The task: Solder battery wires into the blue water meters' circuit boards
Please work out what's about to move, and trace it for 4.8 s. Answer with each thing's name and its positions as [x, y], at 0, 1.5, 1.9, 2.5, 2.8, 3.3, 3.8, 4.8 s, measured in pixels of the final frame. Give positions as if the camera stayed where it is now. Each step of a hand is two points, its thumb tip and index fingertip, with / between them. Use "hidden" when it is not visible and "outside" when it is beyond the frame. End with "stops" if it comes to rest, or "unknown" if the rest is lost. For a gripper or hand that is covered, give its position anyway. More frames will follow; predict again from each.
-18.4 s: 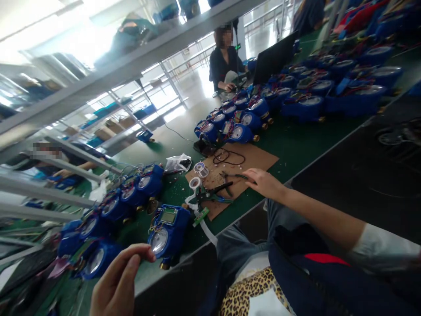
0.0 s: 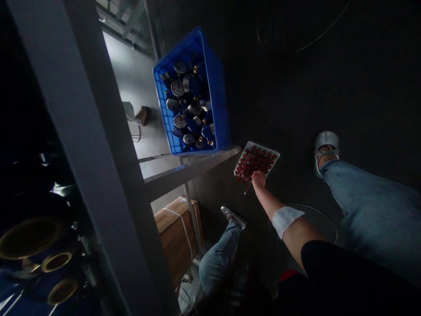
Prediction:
battery with red and black wires: [249, 185] [241, 188] [222, 224] hidden hidden outside hidden outside
right hand: [246, 171]/[249, 169] [231, 192]/[233, 189] [216, 216]/[219, 210] unknown

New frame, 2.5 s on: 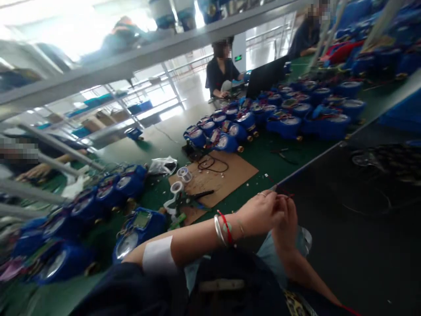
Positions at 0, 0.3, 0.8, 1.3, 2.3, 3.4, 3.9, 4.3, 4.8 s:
battery with red and black wires: [287, 197] [202, 222] [150, 236] [135, 264] [163, 244] [169, 241] [165, 246] stops
green and black wire stripper: [192, 199] [192, 199] [192, 199] [192, 199] [192, 199] [182, 217] [181, 229] [176, 230] [177, 228]
left hand: [284, 212]/[282, 202] [192, 232]/[204, 225] [130, 242]/[141, 249] [128, 269]/[141, 280] [161, 240]/[167, 245] [171, 236]/[177, 239] [166, 240]/[172, 246] stops
right hand: [281, 205]/[274, 200] [199, 241]/[199, 243] [168, 267]/[168, 270] [135, 261]/[145, 258] [195, 206]/[193, 196] [186, 236]/[188, 236] [197, 244]/[197, 251] [193, 246]/[196, 252] [195, 247]/[201, 247]

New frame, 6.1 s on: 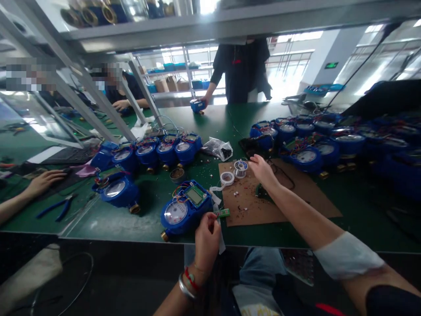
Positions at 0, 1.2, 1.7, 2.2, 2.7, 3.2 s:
black soldering iron: [261, 139] hidden [272, 182] [270, 186] [263, 191] [262, 192]

